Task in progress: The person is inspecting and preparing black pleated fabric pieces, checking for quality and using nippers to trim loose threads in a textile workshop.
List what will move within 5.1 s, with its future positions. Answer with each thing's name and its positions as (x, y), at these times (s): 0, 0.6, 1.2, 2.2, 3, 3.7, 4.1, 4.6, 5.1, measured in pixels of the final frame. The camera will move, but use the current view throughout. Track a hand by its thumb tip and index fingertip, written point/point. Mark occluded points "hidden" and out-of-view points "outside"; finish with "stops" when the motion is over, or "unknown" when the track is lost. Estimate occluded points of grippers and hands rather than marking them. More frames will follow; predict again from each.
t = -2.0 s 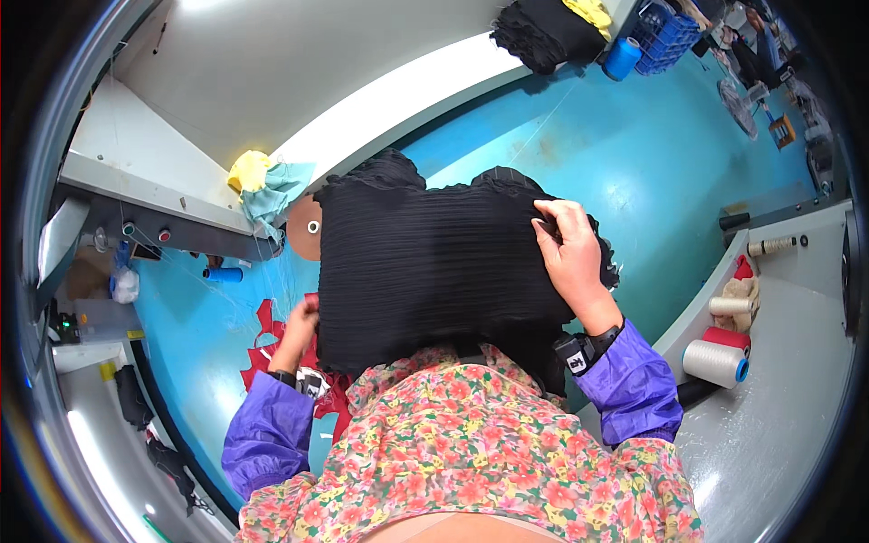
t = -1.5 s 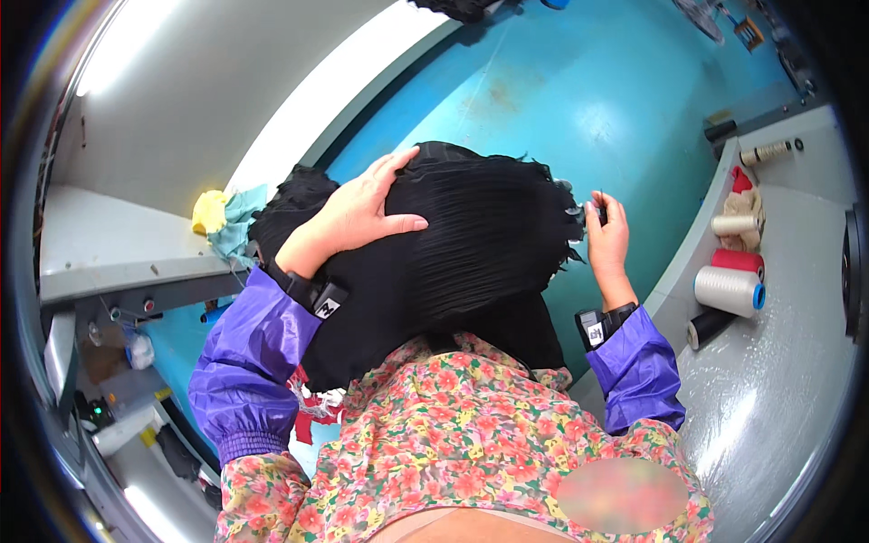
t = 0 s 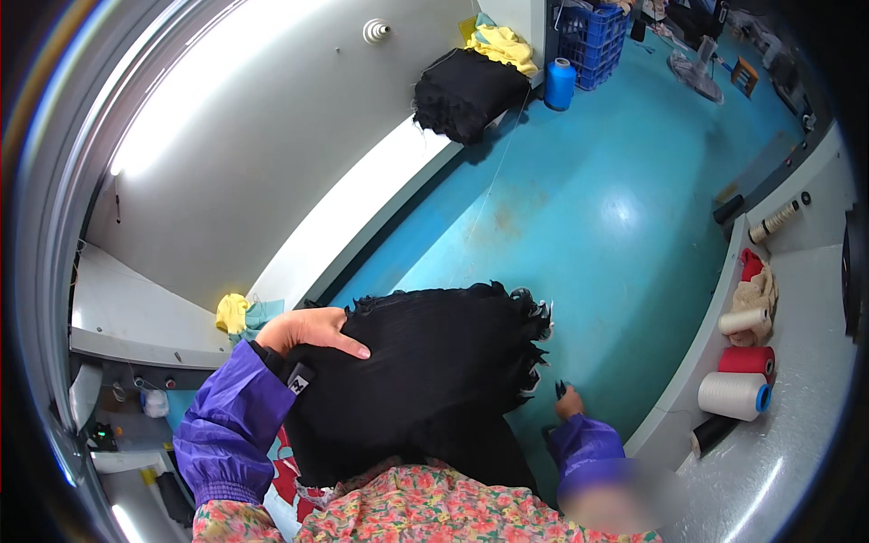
stack of black pleated fabric pieces: (414, 369) (413, 378) (413, 380) (403, 375) (350, 98) (419, 400) (403, 419) (421, 419) (429, 424)
left hand: (365, 355)/(334, 353) (371, 353)/(348, 343) (396, 326)/(396, 295) (366, 368)/(368, 333) (300, 116)/(304, 88) (403, 490)/(419, 471) (392, 514)/(412, 486) (367, 407)/(381, 388) (341, 359)/(327, 350)
right hand: (563, 399)/(568, 388) (507, 425)/(500, 414) (463, 426)/(462, 404) (468, 310)/(445, 305) outside (474, 513)/(449, 460) (465, 521)/(435, 480) (509, 496)/(488, 471) (516, 496)/(492, 469)

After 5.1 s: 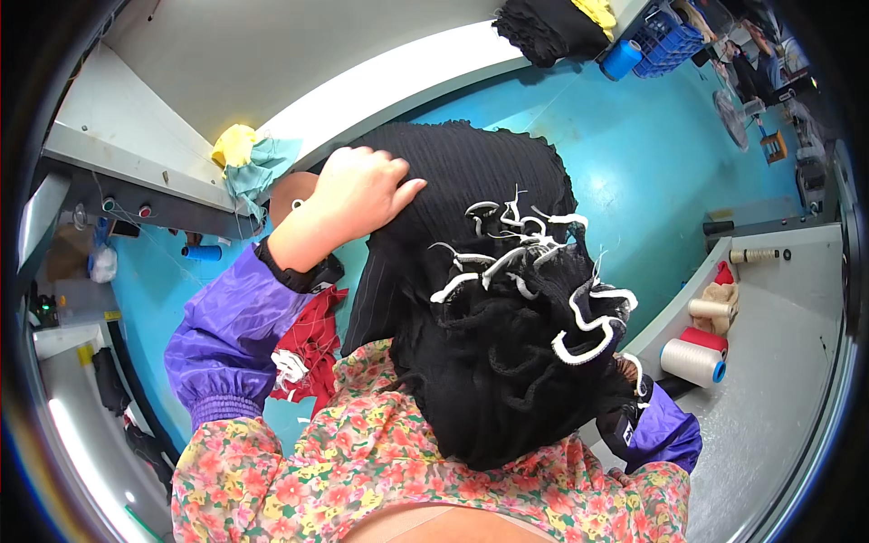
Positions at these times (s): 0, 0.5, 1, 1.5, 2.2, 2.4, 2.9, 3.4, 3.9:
stack of black pleated fabric pieces: (496, 278) (504, 289) (456, 280) (467, 265) (482, 257) (480, 249) (479, 247) (478, 253) (477, 254)
left hand: (413, 190)/(392, 179) (474, 292)/(503, 260) (415, 304)/(432, 301) (346, 296)/(360, 227) (490, 278)/(505, 252) (500, 255)/(505, 240) (525, 243)/(522, 212) (518, 269)/(523, 243) (527, 263)/(522, 235)
right hand: (554, 375)/(532, 344) (570, 396)/(552, 361) (536, 358)/(520, 336) (530, 294)/(501, 305) (527, 289)/(492, 303) (521, 307)/(498, 307) (584, 313)/(573, 274) outside outside

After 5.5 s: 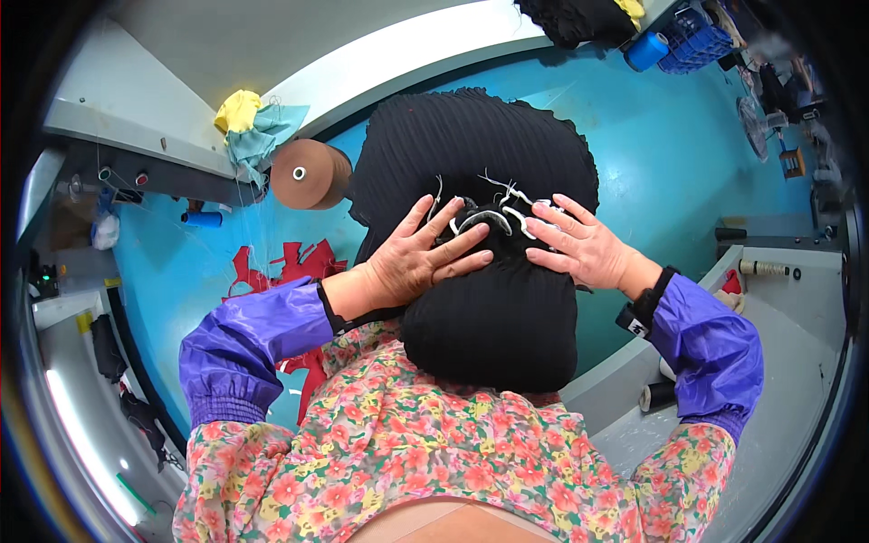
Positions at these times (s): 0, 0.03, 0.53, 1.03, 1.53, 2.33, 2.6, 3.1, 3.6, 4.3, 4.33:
stack of black pleated fabric pieces: (482, 231) (482, 230) (484, 258) (475, 220) (453, 214) (481, 216) (480, 210) (483, 218) (479, 220) (491, 202) (492, 197)
left hand: (442, 264)/(487, 253) (443, 263)/(487, 252) (422, 276)/(441, 241) (414, 221)/(431, 207) (451, 194)/(479, 177) (468, 298)/(477, 231) (517, 246)/(520, 170) (425, 210)/(420, 144) (352, 198)/(380, 207) (411, 211)/(414, 162) (409, 206)/(411, 157)
right hand: (564, 260)/(525, 248) (563, 258)/(525, 247) (555, 331)/(536, 284) (553, 246)/(526, 249) (498, 246)/(508, 139) (490, 157)/(501, 106) (515, 141)/(526, 95) (568, 202)/(576, 149) (583, 259)/(553, 261) (582, 230)/(584, 183) (584, 220)/(585, 174)

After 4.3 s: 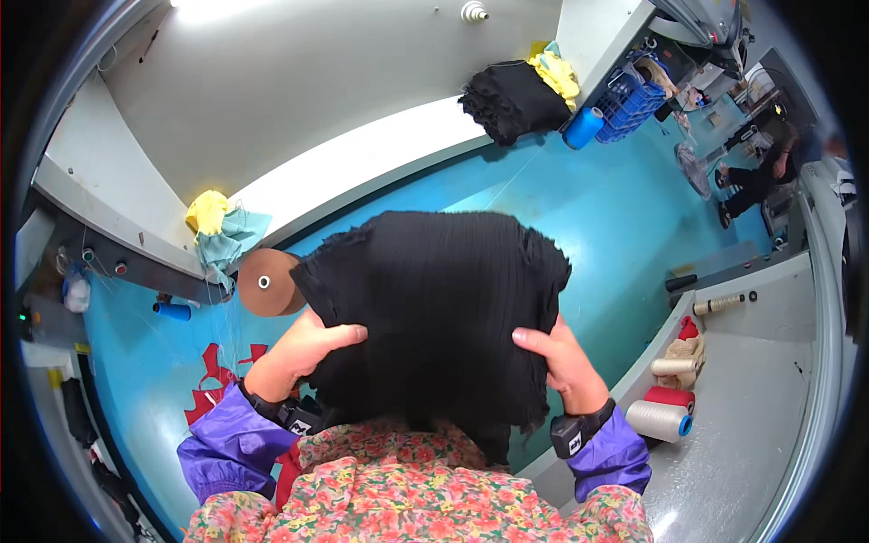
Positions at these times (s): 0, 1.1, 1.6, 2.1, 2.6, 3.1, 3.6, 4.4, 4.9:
stack of black pleated fabric pieces: (437, 315) (333, 172) (341, 175) (346, 172) (337, 174) stops
left hand: (365, 334)/(364, 286) (317, 170)/(296, 144) (350, 160)/(335, 137) (344, 159)/(333, 133) (310, 371)/(308, 354) (327, 480)/(325, 487) (329, 414)/(324, 413) (328, 433)/(329, 431) (352, 458)/(353, 457)
right hand: (516, 332)/(518, 285) (364, 172)/(381, 155) (385, 182)/(408, 172) (483, 257)/(476, 266) (473, 335)/(456, 343) (474, 298)/(457, 309) (436, 316)/(448, 279) (501, 325)/(495, 315) (498, 426)/(505, 421)

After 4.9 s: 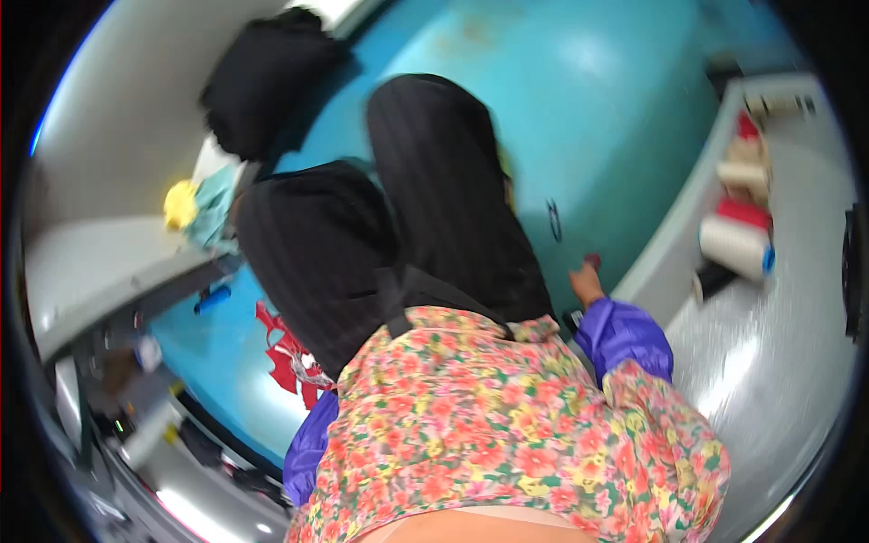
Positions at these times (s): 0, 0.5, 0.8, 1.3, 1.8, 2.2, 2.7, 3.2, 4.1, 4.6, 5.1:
black thread nippers: (554, 220) (557, 229) (561, 222) hidden hidden hidden hidden hidden (550, 19) (597, 29) (547, 9)
bunch of loose white threads: hidden hidden hidden hidden (297, 335) (224, 326) (211, 297) (219, 313) (259, 261) (259, 237) (247, 258)
left hand: (420, 352)/(422, 348) (389, 346)/(389, 342) (361, 344)/(361, 339) (380, 356)/(379, 350) (327, 343)/(325, 343) (173, 335)/(175, 333) (127, 317)/(124, 326) (112, 334)/(117, 327) (264, 274)/(248, 282) (261, 241)/(235, 259) (240, 274)/(251, 274)
right hand: (570, 272)/(577, 264) (552, 242)/(570, 232) (557, 232)/(568, 226) (561, 223)/(568, 221) (538, 177)/(544, 176) (529, 136)/(536, 135) (532, 99)/(538, 99) (565, 76)/(568, 78) outside/(529, 13) (577, 7)/(584, 24) outside

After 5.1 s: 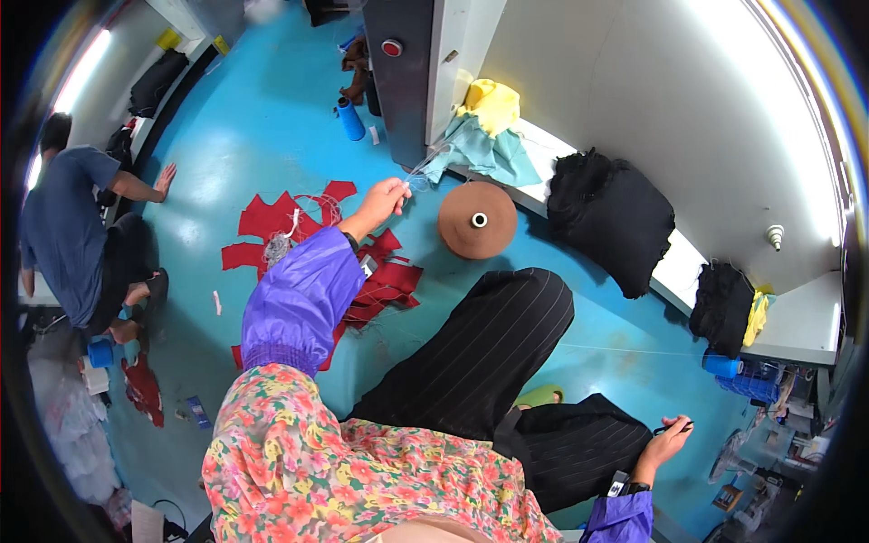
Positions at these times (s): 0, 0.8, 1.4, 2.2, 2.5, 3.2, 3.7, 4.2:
black thread nippers: (672, 429) (421, 244) (418, 249) (415, 217) (415, 240) (401, 273) (392, 290) (412, 270)
bunch of loose white threads: (414, 176) (372, 208) (366, 268) (351, 325) (331, 344) (263, 330) (271, 349) (285, 340)
left hand: (406, 183)/(407, 196) (367, 198)/(373, 216) (370, 279)/(370, 289) (372, 305)/(358, 296) (348, 308)/(344, 325) (217, 275)/(222, 288) (215, 303)/(226, 316) (244, 339)/(242, 343)
right hand: (686, 418)/(679, 416) (424, 211)/(392, 230) (404, 211)/(393, 234) (397, 224)/(395, 231) (397, 252)/(404, 255) (385, 285)/(409, 289) (380, 318)/(408, 313) (394, 287)/(413, 287)

